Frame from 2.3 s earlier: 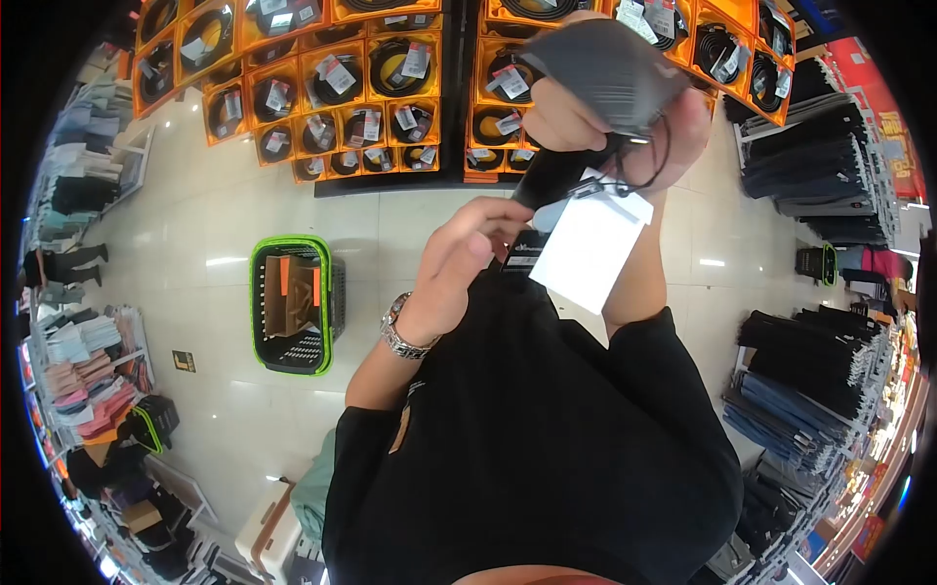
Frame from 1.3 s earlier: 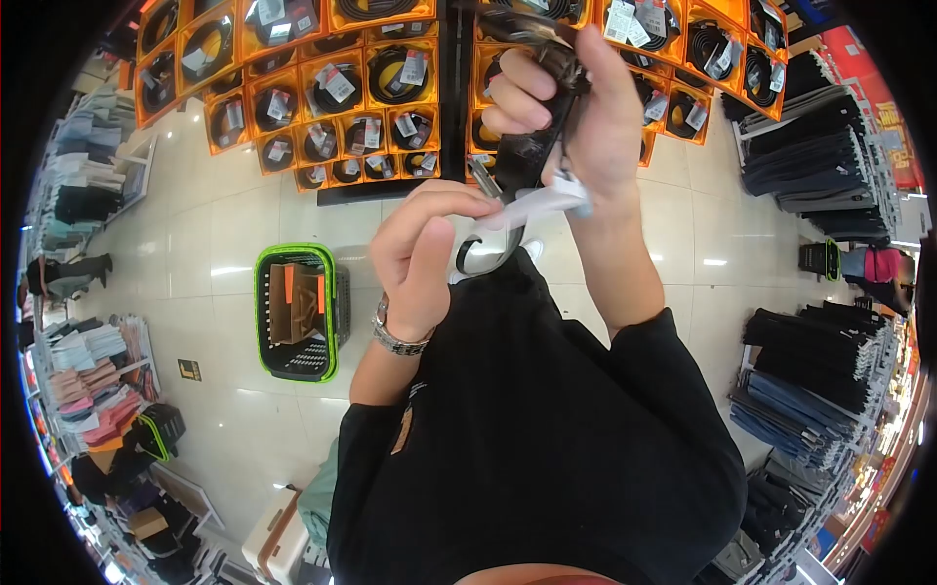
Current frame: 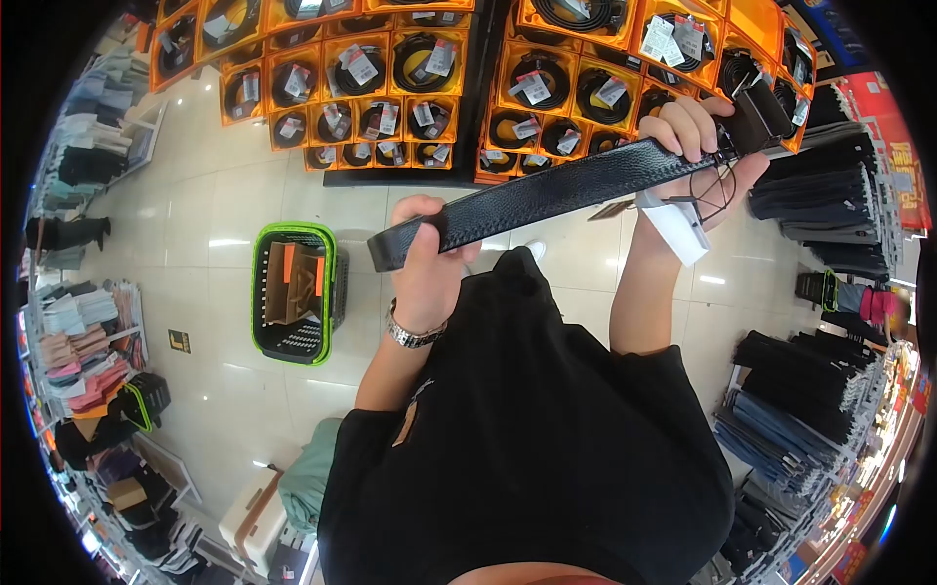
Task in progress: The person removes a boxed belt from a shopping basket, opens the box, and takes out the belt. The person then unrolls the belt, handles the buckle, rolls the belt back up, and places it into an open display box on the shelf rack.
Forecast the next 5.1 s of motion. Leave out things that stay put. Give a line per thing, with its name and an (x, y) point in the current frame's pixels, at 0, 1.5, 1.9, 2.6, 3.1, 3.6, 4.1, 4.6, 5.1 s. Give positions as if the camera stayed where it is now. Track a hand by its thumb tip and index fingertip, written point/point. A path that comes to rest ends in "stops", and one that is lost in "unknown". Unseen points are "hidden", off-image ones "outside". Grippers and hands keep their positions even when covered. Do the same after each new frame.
black leather belt with buckle and tags: (520, 200) (560, 187) (644, 184) (640, 203) (609, 209) (591, 199) (570, 199) (594, 200) (595, 204)
left hand: (421, 227)/(433, 203) (355, 249)/(376, 218) (428, 223)/(452, 179) (509, 189)/(527, 176) (631, 208)/(637, 193) (570, 176)/(579, 162) (527, 168)/(543, 157) (605, 199)/(613, 186) (585, 180)/(594, 171)
right hand: (773, 168)/(736, 108) (766, 173)/(725, 140) (799, 194)/(773, 172) (794, 229)/(783, 223) (671, 216)/(681, 206) (630, 228)/(650, 216) (648, 240)/(661, 224) (617, 232)/(637, 217) (642, 244)/(660, 234)

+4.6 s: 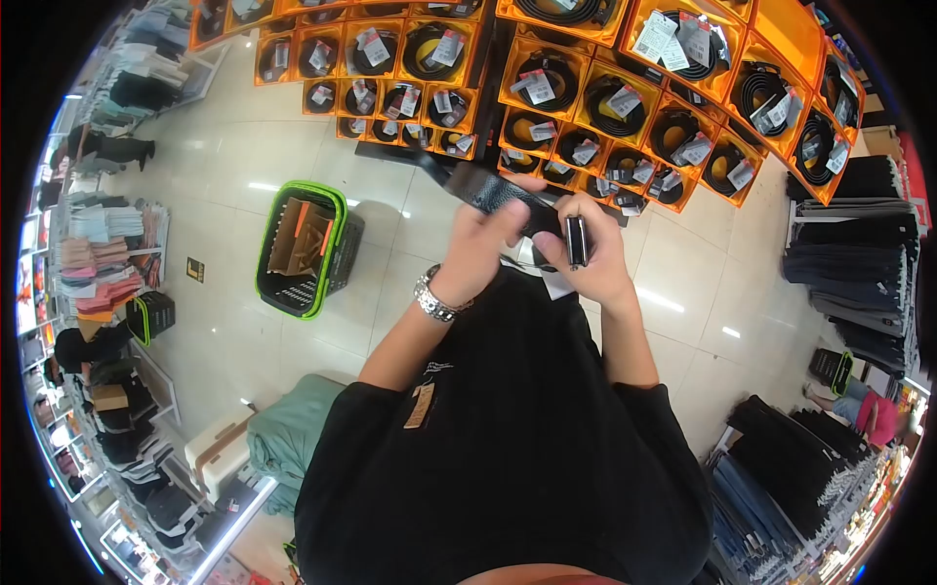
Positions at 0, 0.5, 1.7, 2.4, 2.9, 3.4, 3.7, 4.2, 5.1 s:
black leather belt with buckle and tags: (505, 200) (514, 206) (504, 207) (482, 186) (488, 190) (495, 211) (489, 205) (490, 195) (466, 175)
left hand: (512, 200)/(533, 188) (489, 177)/(508, 167) (467, 169)/(497, 164) (502, 206)/(524, 179) (499, 210)/(513, 194) (486, 202)/(507, 202) (486, 200)/(504, 200) (488, 193)/(508, 186) (457, 163)/(482, 144)
right hand: (532, 240)/(561, 228) (581, 263)/(605, 256) (545, 263)/(567, 249) (544, 254)/(567, 238) (531, 258)/(556, 254) (519, 272)/(542, 264) (520, 272)/(542, 263) (524, 268)/(547, 262) (530, 272)/(551, 265)

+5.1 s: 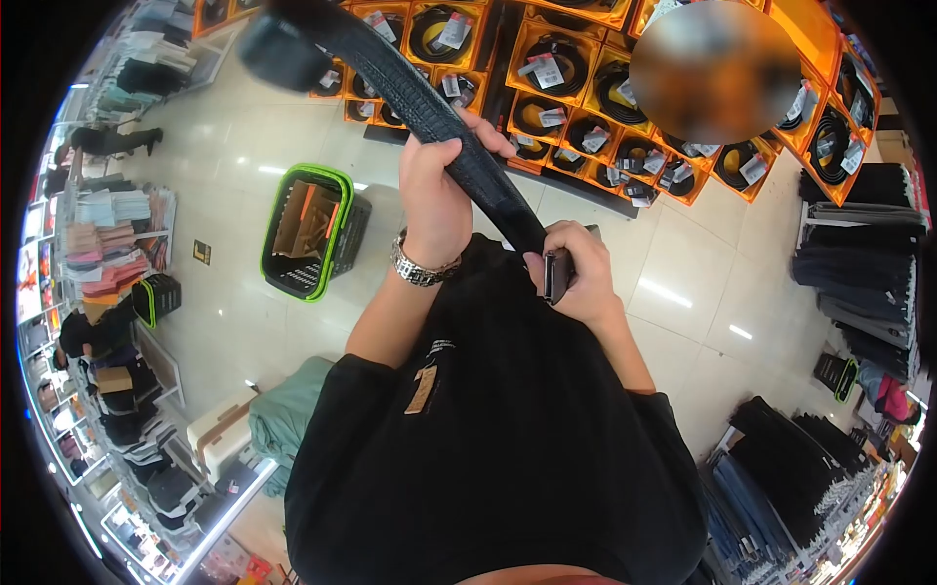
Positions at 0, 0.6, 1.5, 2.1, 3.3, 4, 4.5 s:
black leather belt with buckle and tags: (461, 154) (445, 177) (436, 169) (425, 167) (443, 157) (410, 129) (339, 111)
left hand: (450, 140)/(477, 121) (370, 113)/(411, 95) (333, 103)/(370, 89) (362, 108)/(385, 88) (405, 109)/(418, 91) (363, 100)/(382, 70) (293, 86)/(308, 62)
right hand: (528, 257)/(551, 250) (528, 271)/(548, 264) (562, 273)/(579, 263) unknown

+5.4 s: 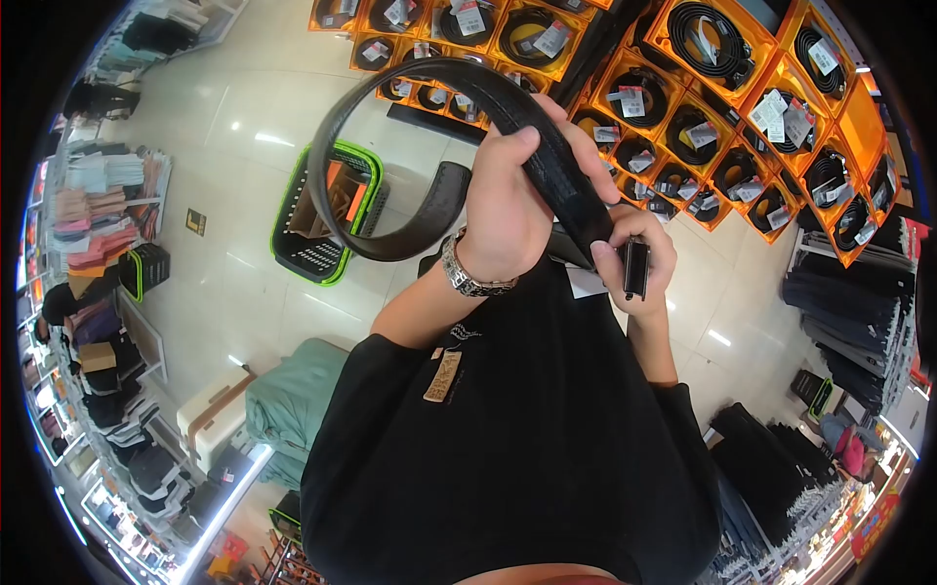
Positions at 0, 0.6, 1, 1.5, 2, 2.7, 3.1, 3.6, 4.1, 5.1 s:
black leather belt with buckle and tags: (520, 117) (528, 132) (529, 142) (527, 148) (516, 157) (518, 155) (509, 167) (497, 173) (475, 178) (441, 169)
left hand: (520, 126)/(556, 110) (536, 145)/(570, 132) (552, 161)/(585, 144) (548, 174)/(579, 153) (539, 183)/(567, 152) (528, 170)/(554, 145) (493, 157)/(522, 133) (451, 146)/(475, 122) (378, 141)/(394, 122) (325, 155)/(332, 142)
right hand: (591, 244)/(613, 239) (593, 248)/(616, 241) (591, 241)/(616, 235) (585, 243)/(610, 229) (577, 244)/(601, 226) (577, 244)/(600, 243) (573, 247)/(595, 244) (567, 253)/(589, 248) (566, 261)/(586, 254) (561, 245)/(578, 230)

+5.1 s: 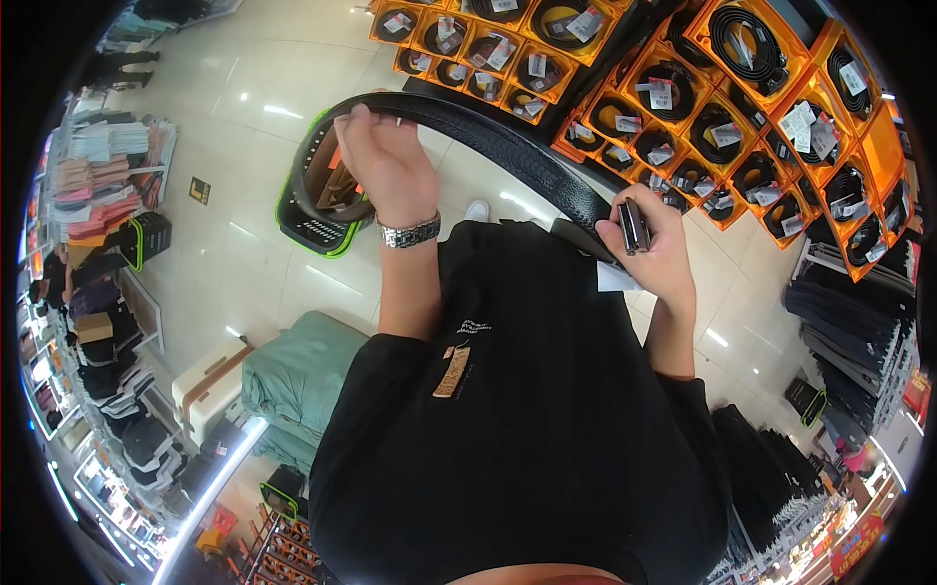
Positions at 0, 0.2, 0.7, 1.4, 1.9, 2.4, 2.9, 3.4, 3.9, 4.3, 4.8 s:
black leather belt with buckle and tags: (483, 136) (477, 148) (485, 168) (549, 165) (682, 144) (689, 163) (668, 191) (665, 192) (648, 199) (644, 202) (656, 190)
left hand: (356, 112)/(365, 99) (340, 123)/(346, 106) (330, 113)/(352, 106) (471, 104)/(496, 96) (645, 140)/(630, 121) (645, 158)/(644, 119) (655, 211)/(663, 158) (655, 202)/(664, 159) (614, 177)/(638, 160) (619, 182)/(641, 167) (633, 188)/(652, 154)
right hand: (598, 227)/(616, 214) (604, 226)/(623, 215) (616, 214)/(635, 208) (738, 245)/(705, 183) (764, 249)/(694, 170) (699, 208)/(713, 171) (660, 257)/(684, 183) (645, 242)/(678, 171) (628, 242)/(678, 175) (623, 242)/(671, 177) (636, 234)/(673, 171)

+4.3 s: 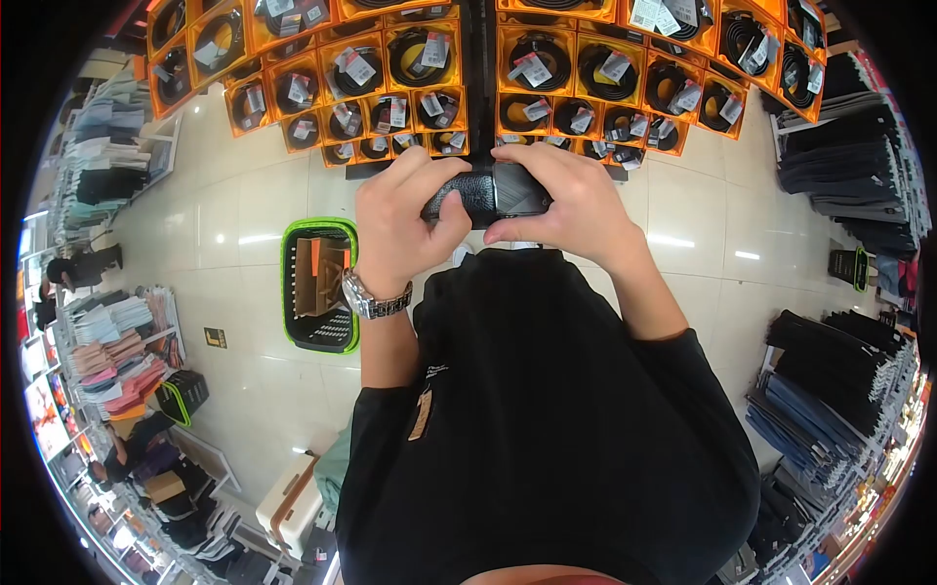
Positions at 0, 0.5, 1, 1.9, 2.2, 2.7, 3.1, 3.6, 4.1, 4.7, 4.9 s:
black leather belt with buckle and tags: (488, 195) (488, 179) (487, 183) (486, 183) (484, 179) (491, 188) (500, 188) (496, 189) (489, 179) (532, 175) (542, 165)
left hand: (452, 195)/(461, 169) (465, 192)/(467, 152) (479, 208)/(474, 160) (486, 213)/(463, 148) (459, 197)/(428, 135) (453, 219)/(423, 154) (451, 221)/(436, 156) (484, 231)/(468, 146) (469, 180)/(450, 124) (485, 104)/(510, 131) (500, 128)/(502, 144)
right hand: (493, 239)/(503, 156) (486, 229)/(502, 150) (487, 229)/(500, 154) (502, 230)/(491, 148) (517, 203)/(516, 137) (511, 219)/(513, 154) (525, 215)/(531, 153) (508, 217)/(510, 154) (547, 194)/(533, 140) (557, 64)/(561, 70) (598, 53)/(578, 71)

